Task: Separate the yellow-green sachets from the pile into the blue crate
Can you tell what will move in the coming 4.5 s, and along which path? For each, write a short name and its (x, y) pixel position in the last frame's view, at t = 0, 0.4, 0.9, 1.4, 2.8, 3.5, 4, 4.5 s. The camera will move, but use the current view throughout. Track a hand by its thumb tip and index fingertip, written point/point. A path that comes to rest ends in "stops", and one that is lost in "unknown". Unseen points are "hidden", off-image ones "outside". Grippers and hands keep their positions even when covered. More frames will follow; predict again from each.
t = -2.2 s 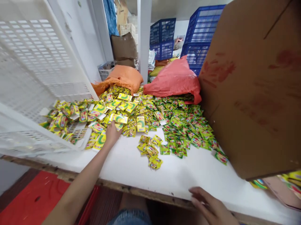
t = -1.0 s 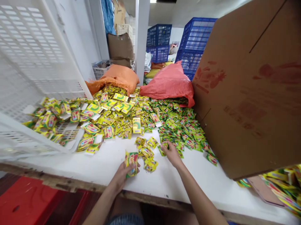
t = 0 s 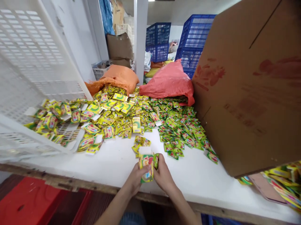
small yellow-green carton: (146, 167) (151, 173) (152, 174) (151, 174) (150, 176) (147, 177) (147, 176) (146, 180)
bunch of yellow and green sachets: (156, 161) (161, 166) (158, 156) (158, 164) (153, 166) hidden hidden hidden
left hand: (152, 165)/(152, 160) (156, 170)/(155, 164) (159, 177)/(156, 175) (159, 179)/(156, 177) (157, 174)/(155, 165) (152, 175)/(151, 164) (148, 172)/(140, 158) (145, 173)/(145, 171)
right hand: (152, 165)/(153, 159) (158, 167)/(156, 169) (160, 156)/(159, 156) (159, 164)/(156, 164) (153, 165)/(154, 166) (148, 173)/(148, 175) (154, 173)/(155, 168) (152, 171)/(149, 167)

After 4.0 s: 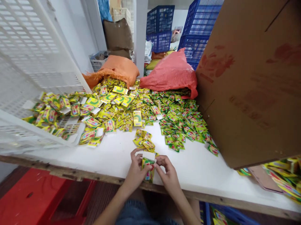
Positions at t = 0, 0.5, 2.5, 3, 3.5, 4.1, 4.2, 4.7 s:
small yellow-green carton: (87, 136) (87, 136) (90, 134) (134, 160) (133, 158) (139, 156) (138, 156) (148, 168)
bunch of yellow and green sachets: hidden hidden hidden (170, 139) (162, 139) (146, 141) (147, 142) (158, 159)
left hand: (150, 164)/(142, 150) (147, 165)/(147, 163) (95, 138)/(91, 128) (140, 159)/(138, 155) (140, 158)/(140, 155) (146, 157)/(145, 151) (146, 156)/(145, 151) (155, 170)/(155, 161)
right hand: (156, 165)/(157, 160) (154, 163)/(151, 160) (192, 180)/(190, 175) (170, 138)/(174, 136) (161, 139)/(160, 137) (148, 145)/(144, 138) (147, 147)/(145, 140) (158, 163)/(156, 158)

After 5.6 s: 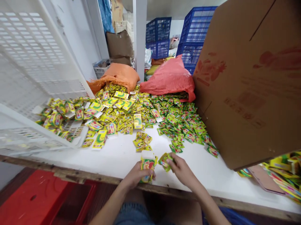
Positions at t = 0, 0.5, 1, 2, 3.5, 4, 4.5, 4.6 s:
small yellow-green carton: (147, 167) (150, 169) (149, 171) (147, 168) (145, 173) (168, 180) hidden hidden
small yellow-green carton: (100, 139) (100, 139) (100, 139) (100, 139) (100, 139) (100, 139) (123, 150) (137, 165)
bunch of yellow and green sachets: (166, 161) (153, 155) (153, 157) hidden hidden hidden hidden hidden
left hand: (155, 172)/(155, 170) (157, 172)/(154, 171) (155, 167)/(156, 170) (150, 164)/(144, 152) (144, 164)/(147, 163) (128, 154)/(126, 145) (122, 152)/(123, 148) (134, 164)/(137, 158)
right hand: (165, 160)/(165, 162) (158, 156)/(155, 157) (153, 157)/(152, 155) (154, 163)/(154, 160) (151, 168)/(148, 164) (161, 172)/(158, 170) (165, 171)/(162, 161) (144, 168)/(143, 160)

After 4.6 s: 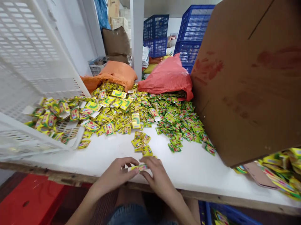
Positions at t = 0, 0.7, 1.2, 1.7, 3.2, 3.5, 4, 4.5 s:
small yellow-green carton: (138, 167) (128, 165) (135, 168) (138, 170) (145, 170) (146, 170) (147, 170) (148, 172)
bunch of yellow and green sachets: hidden (176, 146) (155, 160) (152, 172) (149, 156) (150, 157) hidden hidden
left hand: (134, 166)/(137, 159) (134, 158)/(134, 155) (143, 161)/(144, 159) (147, 166)/(148, 163) (154, 173)/(154, 171) (156, 171)/(155, 169) (155, 170)/(156, 165) (150, 167)/(144, 154)
right hand: (145, 170)/(143, 162) (176, 143)/(181, 145) (156, 158)/(157, 161) (154, 173)/(151, 166) (150, 162)/(147, 157) (151, 159)/(149, 155) (152, 164)/(151, 165) (155, 164)/(157, 160)

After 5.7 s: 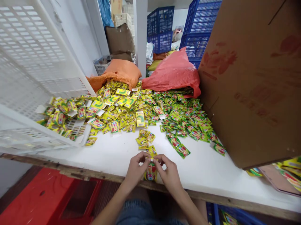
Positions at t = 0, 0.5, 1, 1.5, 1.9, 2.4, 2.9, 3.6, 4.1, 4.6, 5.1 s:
small yellow-green carton: (140, 119) (140, 119) (139, 117) (130, 145) (138, 153) (139, 158) (141, 158) (170, 162) (161, 165) (161, 170) (162, 168)
bunch of yellow and green sachets: hidden (151, 152) (151, 152) (150, 151) (175, 156) (186, 148) (183, 149) (177, 153) (171, 160) (170, 161) (172, 162)
left hand: (150, 159)/(152, 159) (150, 165)/(152, 156) (144, 120)/(138, 115) (136, 146)/(134, 142) (143, 157)/(143, 154) (145, 159)/(144, 156) (148, 162)/(147, 156) (175, 172)/(174, 164) (167, 170)/(166, 164) (168, 176)/(165, 163) (167, 174)/(164, 163)

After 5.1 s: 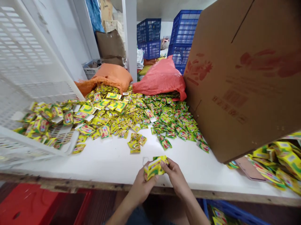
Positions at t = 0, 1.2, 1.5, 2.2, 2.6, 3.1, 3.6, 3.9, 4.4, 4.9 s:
small yellow-green carton: (152, 170) (151, 165) (147, 164) (149, 164) (148, 165) (150, 164) (152, 166) (150, 170) (147, 172) (148, 173)
bunch of yellow and green sachets: (162, 163) (168, 159) (162, 164) (162, 161) (159, 164) (158, 159) (157, 156) hidden hidden hidden
left hand: (157, 175)/(155, 165) (152, 172)/(150, 159) (147, 169)/(146, 157) (150, 169)/(148, 156) (149, 170)/(148, 158) (154, 169)/(150, 158) (153, 163)/(148, 159) (149, 158)/(147, 153) (146, 160)/(148, 158) (145, 166)/(145, 161)
right hand: (163, 161)/(160, 162) (168, 156)/(170, 157) (161, 163)/(163, 163) (165, 161)/(164, 156) (162, 162)/(161, 156) (159, 161)/(162, 151) (157, 157)/(155, 153) (152, 157)/(151, 153) (150, 159)/(151, 157) (155, 167)/(155, 162)

